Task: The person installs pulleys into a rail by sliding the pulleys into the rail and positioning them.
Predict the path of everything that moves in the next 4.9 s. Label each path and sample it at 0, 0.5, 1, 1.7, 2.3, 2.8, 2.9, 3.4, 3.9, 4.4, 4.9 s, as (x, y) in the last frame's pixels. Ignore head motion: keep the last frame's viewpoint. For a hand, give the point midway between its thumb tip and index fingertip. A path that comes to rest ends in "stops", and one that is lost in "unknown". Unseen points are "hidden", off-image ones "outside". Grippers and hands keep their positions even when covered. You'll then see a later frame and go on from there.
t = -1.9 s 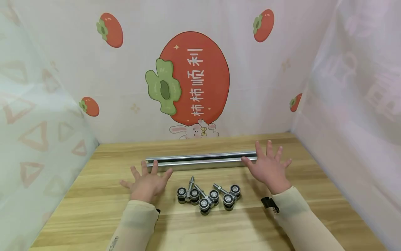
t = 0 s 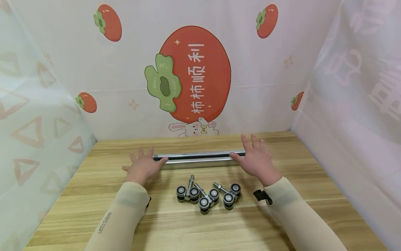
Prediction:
metal four-wheel pulley with bolt: (229, 195) (229, 195) (229, 195) (231, 193) (233, 190) (234, 185) (234, 184) stops
right hand: (234, 144) (224, 170) (219, 189) (220, 188) (223, 181) (223, 177) (224, 175) (224, 171) (222, 175) (225, 174) (226, 172)

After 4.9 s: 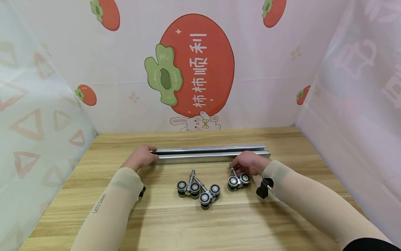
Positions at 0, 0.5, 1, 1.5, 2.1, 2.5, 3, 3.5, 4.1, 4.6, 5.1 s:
metal four-wheel pulley with bolt: (237, 178) (237, 175) (237, 172) (237, 172) (237, 172) (237, 172) (238, 174) (243, 171) (253, 167) (264, 163) (277, 158)
right hand: (228, 168) (229, 161) (231, 158) (233, 158) (235, 163) (234, 167) (237, 168) (243, 164) (255, 160) (266, 155) (279, 152)

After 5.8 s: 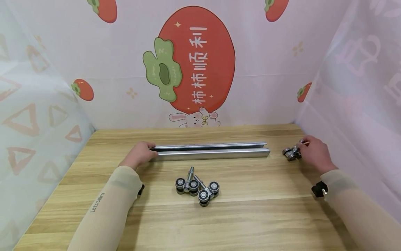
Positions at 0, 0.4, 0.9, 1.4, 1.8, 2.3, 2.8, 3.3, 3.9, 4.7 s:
metal four-wheel pulley with bolt: (293, 152) (296, 149) (294, 149) (285, 149) (278, 149) (277, 149) (275, 149) (274, 149) (267, 148) (253, 146)
right hand: (297, 143) (302, 141) (299, 141) (288, 140) (282, 142) (279, 141) (278, 141) (276, 141) (267, 141) (251, 142)

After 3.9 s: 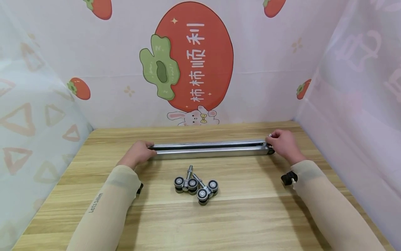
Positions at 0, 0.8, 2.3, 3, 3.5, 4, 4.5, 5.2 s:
metal four-wheel pulley with bolt: (266, 146) (252, 144) (191, 145) (170, 146) (157, 147) (150, 145) (148, 144) (147, 144)
right hand: (266, 140) (250, 141) (188, 144) (167, 145) (155, 145) (149, 144) (146, 144) (144, 145)

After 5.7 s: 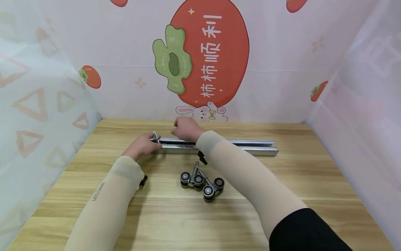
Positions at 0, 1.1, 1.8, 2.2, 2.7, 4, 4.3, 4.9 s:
metal four-wheel pulley with bolt: (212, 187) (212, 187) (212, 187) (212, 187) (212, 187) (228, 175) (235, 173) (240, 164)
right hand: (170, 129) (221, 140) (216, 161) (211, 166) (205, 168) (209, 169) (214, 165) (222, 152)

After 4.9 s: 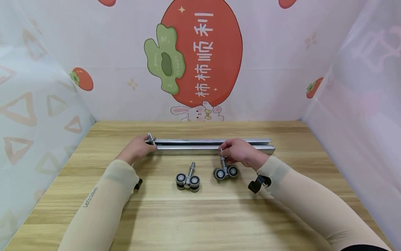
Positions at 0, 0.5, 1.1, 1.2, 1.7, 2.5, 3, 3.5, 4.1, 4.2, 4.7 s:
metal four-wheel pulley with bolt: (225, 169) (225, 167) (227, 172) (226, 172) (227, 172) (247, 167) (265, 161) (280, 158) (299, 154) (302, 152) (308, 150)
right hand: (217, 153) (219, 150) (224, 161) (224, 165) (224, 167) (246, 161) (265, 156) (280, 152) (301, 147) (305, 145) (312, 143)

